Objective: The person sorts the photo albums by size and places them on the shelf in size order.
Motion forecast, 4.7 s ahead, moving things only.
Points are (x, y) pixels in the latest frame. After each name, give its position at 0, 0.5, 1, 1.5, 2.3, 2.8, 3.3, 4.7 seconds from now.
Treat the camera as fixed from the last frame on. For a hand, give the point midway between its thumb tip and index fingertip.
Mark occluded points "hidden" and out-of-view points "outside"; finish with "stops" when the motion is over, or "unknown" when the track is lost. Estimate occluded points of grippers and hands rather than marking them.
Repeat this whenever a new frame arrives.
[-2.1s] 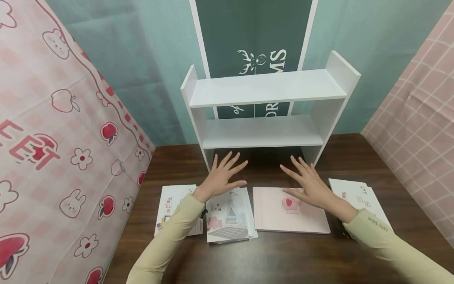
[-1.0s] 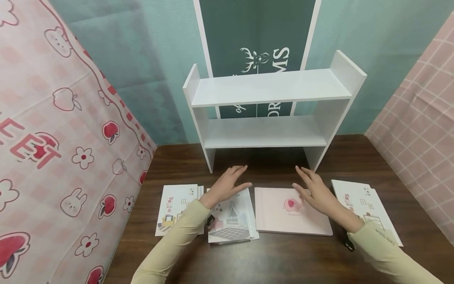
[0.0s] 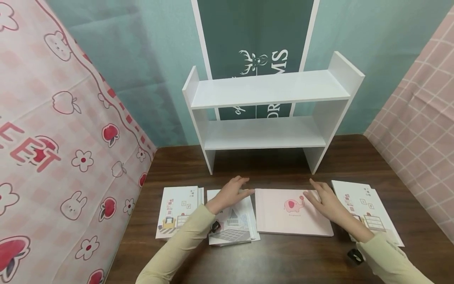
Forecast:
left hand: (257, 186) (258, 190) (259, 192) (262, 196) (264, 199) (264, 199) (264, 200) (261, 201)
right hand: (315, 187) (317, 192) (319, 196) (321, 197) (322, 195) (322, 201) stops

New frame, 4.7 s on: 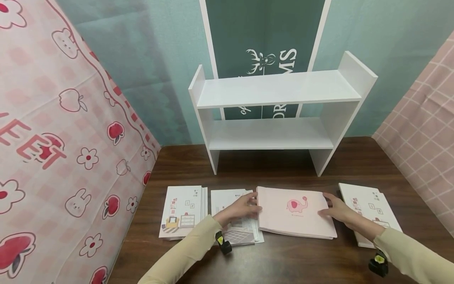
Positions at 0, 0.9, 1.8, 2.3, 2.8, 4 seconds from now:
pink photo album with elephant cover: (295, 211) (293, 210) (291, 208) (290, 206) (288, 205) (284, 200)
left hand: (265, 203) (264, 203) (261, 202) (259, 201) (257, 200) (252, 199)
right hand: (329, 204) (328, 208) (327, 203) (327, 198) (326, 198) (320, 202)

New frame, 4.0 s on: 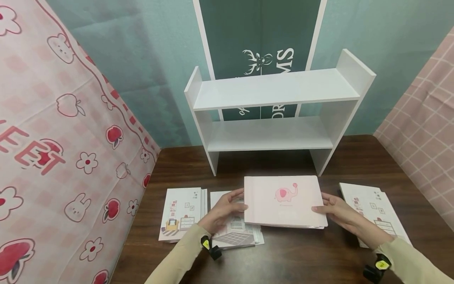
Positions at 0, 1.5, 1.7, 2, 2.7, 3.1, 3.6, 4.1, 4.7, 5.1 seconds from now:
pink photo album with elephant cover: (284, 201) (282, 198) (281, 197) (279, 196) (279, 193) (278, 192) (276, 191) (276, 190) (273, 187) (271, 185)
left hand: (252, 201) (247, 198) (246, 197) (245, 196) (243, 194) (242, 193) (241, 191) (240, 190) (236, 188) (235, 186)
right hand: (320, 202) (319, 198) (319, 197) (318, 196) (317, 192) (315, 191) (314, 190) (315, 189) (312, 187) (310, 186)

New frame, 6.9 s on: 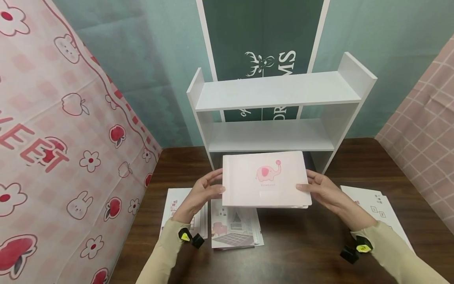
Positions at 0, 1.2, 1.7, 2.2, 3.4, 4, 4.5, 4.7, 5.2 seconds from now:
pink photo album with elephant cover: (265, 180) (263, 177) (260, 174) (257, 172) (254, 165) (252, 161) (251, 159) stops
left hand: (228, 180) (223, 177) (220, 177) (217, 175) (213, 169) (211, 166) (209, 164) stops
right hand: (304, 179) (302, 175) (299, 173) (296, 171) (292, 163) (292, 160) (291, 157) stops

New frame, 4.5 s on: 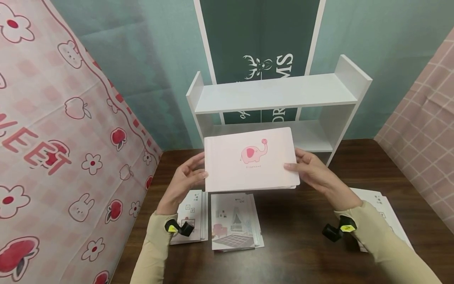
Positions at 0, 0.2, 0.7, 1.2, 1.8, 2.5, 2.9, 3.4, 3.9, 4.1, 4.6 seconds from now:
pink photo album with elephant cover: (250, 160) (250, 160) (249, 157) (247, 154) (246, 151) (245, 146) (245, 143) (243, 139) (242, 135) (241, 134) (240, 131)
left hand: (209, 165) (209, 165) (208, 163) (205, 160) (203, 157) (201, 152) (200, 150) (199, 144) (197, 141) (196, 139) (195, 135)
right hand: (289, 158) (289, 158) (288, 155) (287, 152) (285, 148) (285, 143) (284, 141) (283, 137) (282, 133) (281, 132) (282, 128)

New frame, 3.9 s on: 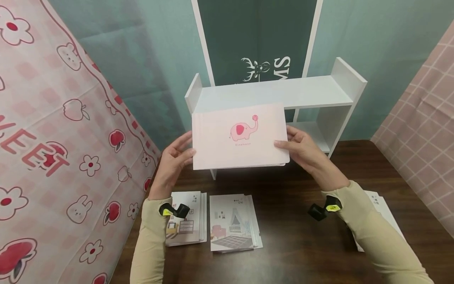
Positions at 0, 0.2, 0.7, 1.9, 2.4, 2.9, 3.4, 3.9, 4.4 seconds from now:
left hand: (196, 142) (195, 140) (194, 136) (202, 145) (207, 149) stops
right hand: (279, 134) (279, 133) (279, 129) (272, 133) (272, 140) (275, 140) (273, 145) stops

